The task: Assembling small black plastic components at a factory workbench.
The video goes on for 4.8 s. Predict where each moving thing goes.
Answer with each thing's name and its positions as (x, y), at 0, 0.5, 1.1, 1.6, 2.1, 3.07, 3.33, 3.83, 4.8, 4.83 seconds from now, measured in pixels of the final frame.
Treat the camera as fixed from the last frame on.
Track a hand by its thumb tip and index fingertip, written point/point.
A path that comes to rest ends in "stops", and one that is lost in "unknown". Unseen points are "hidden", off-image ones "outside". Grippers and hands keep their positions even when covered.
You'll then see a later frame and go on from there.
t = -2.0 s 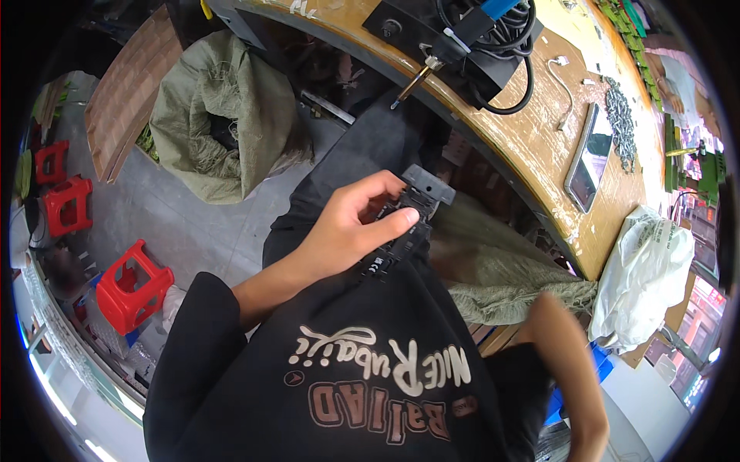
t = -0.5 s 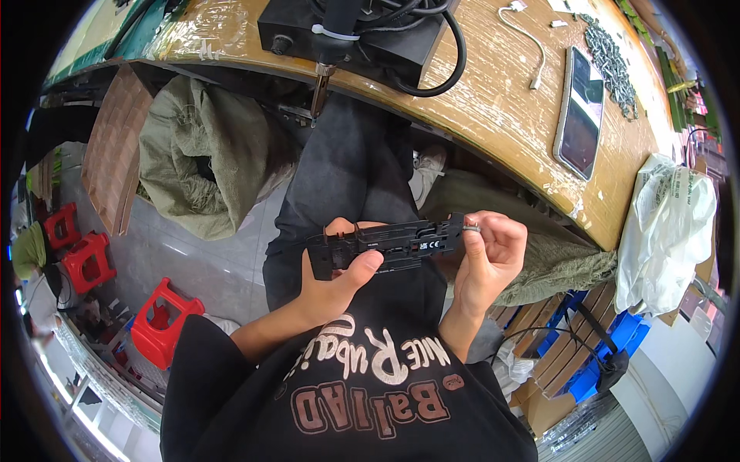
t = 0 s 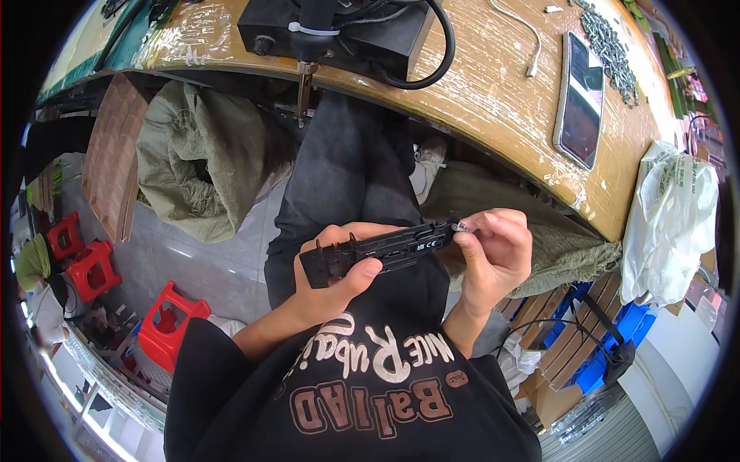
black plastic toy car chassis: (379, 249) (381, 267) (385, 277) (372, 285) (316, 274) (329, 202) (327, 200) (329, 196) (328, 189) (328, 189)
small gray pin: (459, 228) (448, 235) (442, 239) (432, 250) (399, 206) (329, 123) (326, 120) (332, 120) stops
left hand: (375, 261)/(375, 242) (382, 276)/(366, 269) (385, 300)/(365, 281) (373, 301)/(359, 271) (337, 244)/(361, 234) (330, 175)/(330, 150) (328, 171)/(328, 145) stops
right hand: (455, 233)/(488, 214) (448, 241)/(478, 213) (443, 244)/(466, 222) (431, 252)/(439, 239) (370, 224)/(364, 212) (354, 248)/(355, 215) (353, 246)/(353, 211) (346, 258)/(348, 207) (345, 252)/(347, 202) (345, 252)/(347, 202)

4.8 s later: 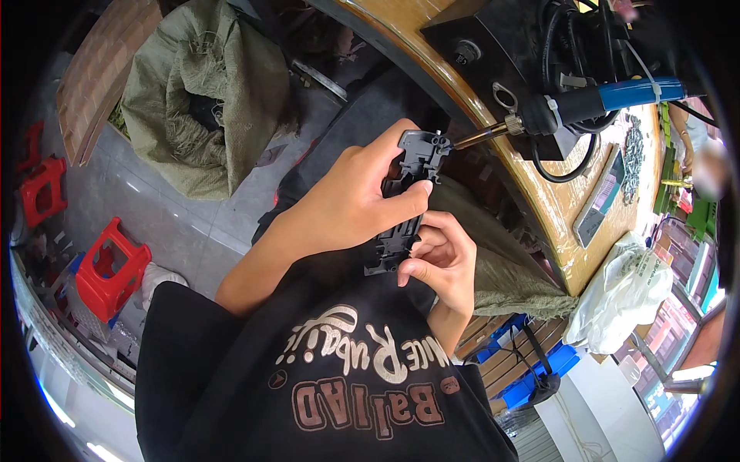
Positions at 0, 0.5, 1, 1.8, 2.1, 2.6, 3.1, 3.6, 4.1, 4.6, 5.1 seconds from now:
black plastic toy car chassis: (405, 204) (402, 201) (401, 205) (411, 237) (531, 337) hidden hidden hidden hidden hidden hidden
small gray pin: (438, 134) (438, 134) (435, 139) (436, 187) hidden hidden hidden hidden hidden hidden hidden
left hand: (422, 191)/(421, 159) (422, 187)/(416, 148) (419, 195)/(418, 154) (431, 235)/(435, 194) (430, 243)/(438, 222) (375, 210)/(377, 208) (309, 166)/(316, 167) (205, 17)/(211, 2) unknown
right hand: (400, 268)/(410, 219) (396, 258)/(407, 214) (396, 260)/(406, 215) (407, 271)/(415, 247) (517, 317)/(519, 324) (464, 272)/(471, 271) (463, 277)/(470, 278) (570, 328)/(571, 331) (617, 179)/(618, 181) (614, 190)/(616, 186) (616, 216)/(616, 216)

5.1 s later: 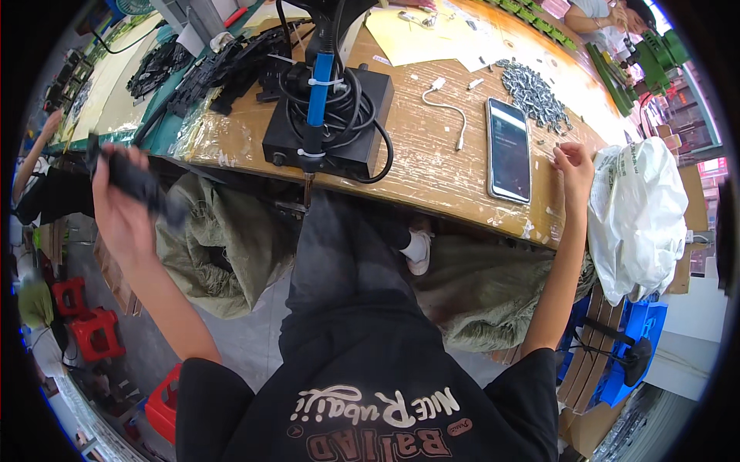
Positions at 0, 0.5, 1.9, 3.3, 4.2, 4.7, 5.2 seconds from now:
black plastic toy car chassis: (136, 182) (373, 330) (327, 333) (309, 274) stops
small gray pin: hidden (475, 258) (379, 312) (308, 219) stops
left hand: (101, 164)/(111, 141) (391, 301)/(424, 299) (265, 356)/(306, 374) (303, 243)/(301, 233) (303, 237)/(301, 228) (300, 231)/(297, 223) (300, 238)/(297, 228)
right hand: (558, 149)/(560, 148) (477, 258)/(480, 248) (382, 317)/(393, 311) (336, 311)/(331, 287) (334, 307)/(330, 281) (331, 305)/(329, 278) (332, 311)/(329, 284)

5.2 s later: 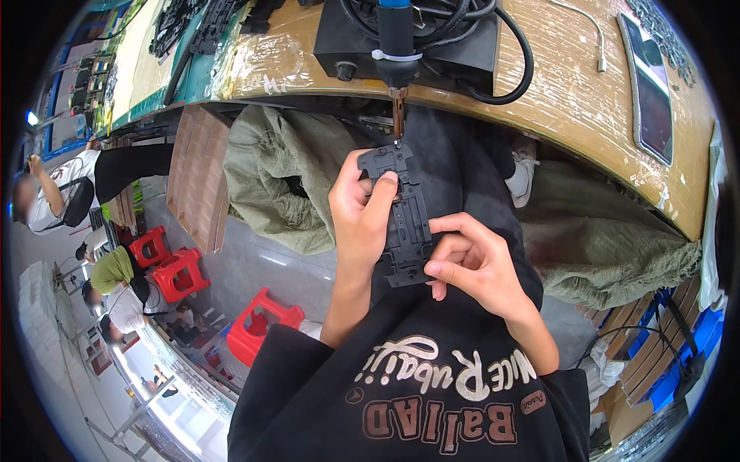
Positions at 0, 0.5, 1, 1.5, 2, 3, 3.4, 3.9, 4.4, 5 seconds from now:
black plastic toy car chassis: (400, 215) (409, 213) (460, 240) (641, 329) hidden hidden hidden hidden hidden hidden
black plastic toy car chassis: hidden hidden hidden hidden hidden (218, 5) (184, 10) (266, 262) (465, 302) (475, 309)
small gray pin: (398, 143) (402, 143) (464, 190) hidden hidden hidden hidden hidden hidden hidden
small gray pin: hidden hidden hidden hidden hidden hidden hidden (684, 107) (552, 273) (530, 278)
left hand: (391, 171)/(387, 157) (400, 175)/(396, 161) (460, 217)/(469, 205) (488, 230)/(492, 210) (446, 221)/(449, 209) (237, 32)/(209, 22) (174, 47)/(176, 42) (243, 181)/(281, 134) (500, 257)/(513, 285) (514, 273)/(523, 302)
right hand: (431, 270)/(429, 232) (436, 265)/(436, 228) (473, 280)/(480, 260) (635, 299)/(638, 306) (640, 284)/(646, 287) (676, 106)/(677, 103) (678, 105)/(678, 107) (688, 118)/(685, 118) (567, 265)/(577, 259) (554, 278)/(564, 271)

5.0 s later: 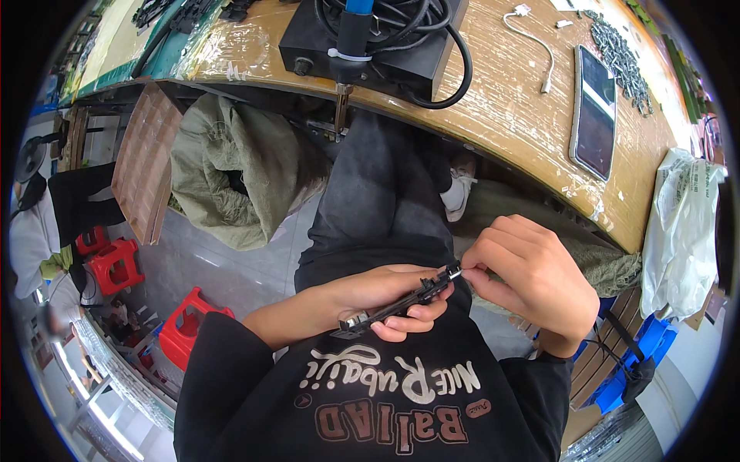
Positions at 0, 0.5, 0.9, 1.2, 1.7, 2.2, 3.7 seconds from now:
black plastic toy car chassis: (400, 304) (400, 302) (397, 301) (397, 299) (397, 298) (398, 298) (342, 206)
small gray pin: (456, 274) (453, 268) (450, 266) (450, 264) (450, 260) (447, 257) (351, 139)
left hand: (440, 272)/(449, 299) (437, 269)/(444, 296) (434, 268)/(439, 293) (434, 272)/(437, 292) (436, 270)/(438, 288) (437, 256)/(439, 283) (342, 166)/(340, 159)
right hand: (479, 275)/(490, 267) (477, 268)/(486, 262) (473, 264)/(483, 260) (472, 262)/(482, 257) (472, 259)/(481, 255) (468, 259)/(472, 251) (370, 245)/(368, 214)

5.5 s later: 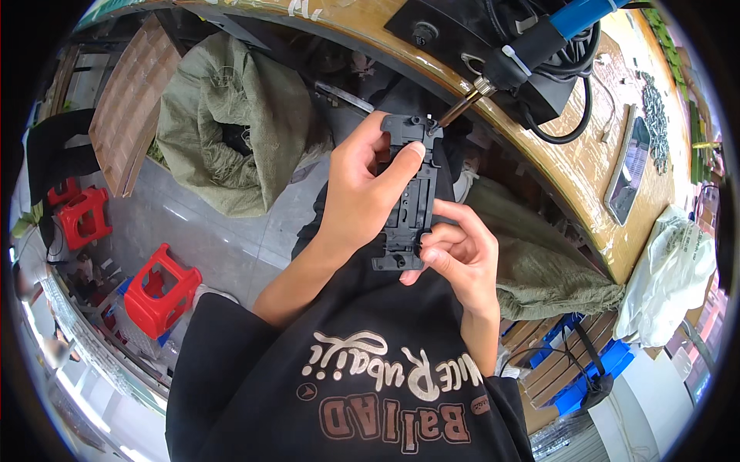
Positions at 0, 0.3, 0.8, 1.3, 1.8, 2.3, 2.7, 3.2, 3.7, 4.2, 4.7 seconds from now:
black plastic toy car chassis: (408, 193) (408, 193) (405, 197) (408, 189) (405, 196) (456, 230) (567, 346) hidden hidden hidden hidden
small gray pin: (430, 118) (429, 122) (428, 126) (429, 116) (425, 128) (478, 202) hidden hidden hidden hidden hidden
right hand: (425, 252)/(427, 205) (423, 246)/(422, 204) (421, 250)/(423, 207) (423, 245)/(425, 202) (419, 245)/(421, 205) (450, 261)/(459, 244) (561, 328)/(564, 335) (578, 314)/(585, 317) (649, 163)/(653, 161) (639, 196)/(640, 195) (632, 227)/(635, 224)

